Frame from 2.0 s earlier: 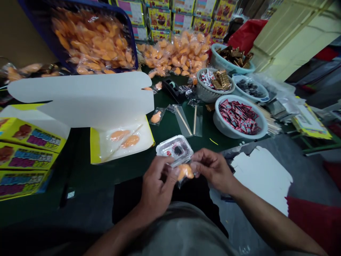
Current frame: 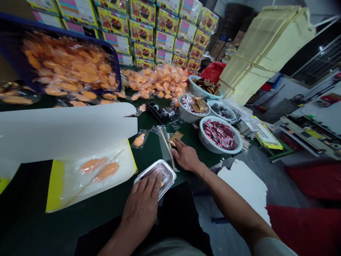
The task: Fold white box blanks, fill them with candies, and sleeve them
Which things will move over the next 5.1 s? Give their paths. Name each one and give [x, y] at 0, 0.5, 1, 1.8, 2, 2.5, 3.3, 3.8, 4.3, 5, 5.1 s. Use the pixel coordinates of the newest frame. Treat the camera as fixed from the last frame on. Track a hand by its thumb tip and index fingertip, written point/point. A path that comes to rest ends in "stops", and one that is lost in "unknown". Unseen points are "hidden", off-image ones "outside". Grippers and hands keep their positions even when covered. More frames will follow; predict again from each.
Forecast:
wrapped orange candy: [161, 183] [161, 183] [161, 183] [158, 190] [158, 191] [150, 193] [150, 193] hidden hidden [93, 182] [94, 179]
small foil tray: [157, 179] [152, 189] [146, 198] [155, 182] [154, 187] [154, 188] [153, 188] [154, 188] [153, 185] [94, 173] [87, 174]
gold foil sachet: [176, 138] [175, 145] [182, 157] [181, 159] [175, 170] [162, 213] [158, 180] [156, 181] [155, 181] [93, 168] [88, 169]
wooden stick in clear wrapper: [173, 153] [173, 143] stops
left hand: [152, 194]/[161, 176] [146, 205]/[157, 186] [141, 217]/[152, 194] [150, 197]/[160, 180] [155, 203]/[154, 181] [151, 228]/[150, 215] [140, 210]/[140, 199] [149, 210]/[150, 195] [153, 204]/[161, 189] [80, 212]/[50, 192] [90, 204]/[75, 182]
right hand: [172, 151]/[173, 143] [174, 145]/[180, 140] [180, 160]/[184, 157] [189, 158]/[188, 155] [184, 167]/[184, 169] [178, 210]/[172, 210] [163, 175]/[163, 173] [160, 172]/[159, 172] [163, 199]/[158, 184] [107, 182]/[101, 170] [102, 181]/[96, 170]

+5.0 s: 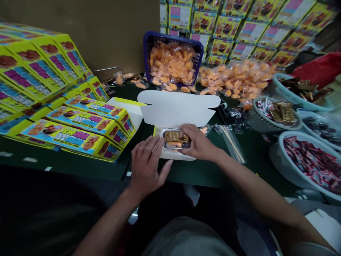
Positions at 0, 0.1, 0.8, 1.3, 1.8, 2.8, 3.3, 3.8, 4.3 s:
yellow printed candy box with white inside: [176, 134] [176, 134] [174, 134] [172, 142] [169, 149] [180, 158] [177, 157] [180, 171] [188, 141]
left hand: [169, 160]/[166, 140] [172, 159]/[171, 140] [150, 119]/[141, 113] [152, 131]/[151, 127] [153, 153]/[155, 137] [164, 154]/[175, 147] [165, 183]/[185, 159] [161, 185]/[185, 170] [182, 147]/[190, 125]
right hand: [182, 150]/[183, 139] [178, 147]/[178, 138] [202, 120]/[208, 116] [198, 138]/[195, 130] [189, 168]/[193, 143] [205, 168]/[197, 154] [188, 188]/[187, 151] [202, 192]/[193, 167] [206, 151]/[194, 127]

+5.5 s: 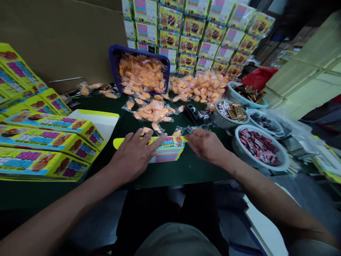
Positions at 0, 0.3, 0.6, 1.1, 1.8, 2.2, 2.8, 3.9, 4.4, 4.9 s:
left hand: [152, 150]/[165, 137] [153, 151]/[165, 135] [154, 150]/[165, 135] [169, 152]/[172, 135] [167, 150]/[182, 139] [166, 151]/[181, 139] [169, 153]/[176, 141] [124, 163]/[124, 135] [117, 149]/[124, 147] [125, 149]/[127, 147]
right hand: [189, 142]/[186, 141] [187, 137]/[183, 136] [186, 137]/[183, 137] [182, 159]/[182, 141] [182, 154]/[184, 138] [180, 152]/[182, 138] [180, 146]/[177, 134] [170, 153]/[169, 142] stops

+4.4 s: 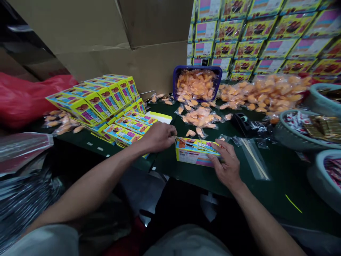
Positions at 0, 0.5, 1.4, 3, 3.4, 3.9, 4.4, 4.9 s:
yellow printed candy box with white inside: [198, 151] [198, 151] [198, 150] [201, 147] [202, 147] [203, 147] [205, 145] [203, 144]
left hand: [172, 139]/[176, 139] [176, 140]/[177, 139] [176, 154]/[182, 141] [187, 150]/[200, 143] [188, 148]/[198, 144] [191, 149]/[201, 142] [199, 148]/[207, 142] [200, 150]/[204, 147]
right hand: [211, 155]/[211, 144] [211, 155]/[211, 144] [212, 154]/[209, 145] [253, 114]/[253, 117] [259, 119]/[257, 122] [256, 124]/[254, 127] [252, 129]/[256, 133] [208, 141]/[211, 149]

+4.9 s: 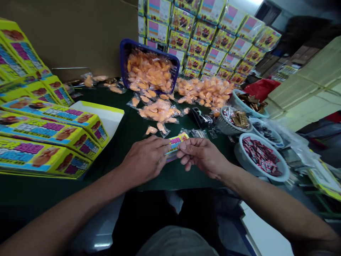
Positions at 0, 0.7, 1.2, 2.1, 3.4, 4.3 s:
yellow printed candy box with white inside: [170, 147] [171, 144] [172, 147] [173, 148] [175, 147] [174, 153]
left hand: [167, 154]/[172, 150] [167, 155]/[169, 152] [168, 155]/[171, 150] [168, 155]/[172, 152] [170, 157]/[177, 150] [156, 161]/[157, 146]
right hand: [180, 145]/[180, 152] [169, 150]/[170, 155] [182, 153]/[177, 167] unknown

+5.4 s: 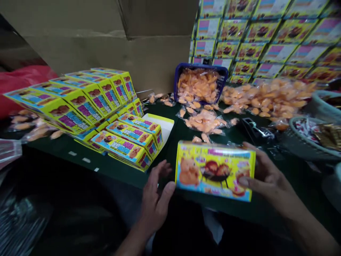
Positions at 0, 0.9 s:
yellow printed candy box with white inside: [215, 171] [153, 112]
left hand: [173, 185]/[169, 166] [176, 173]/[177, 166]
right hand: [239, 177]/[243, 144] [165, 122]/[167, 107]

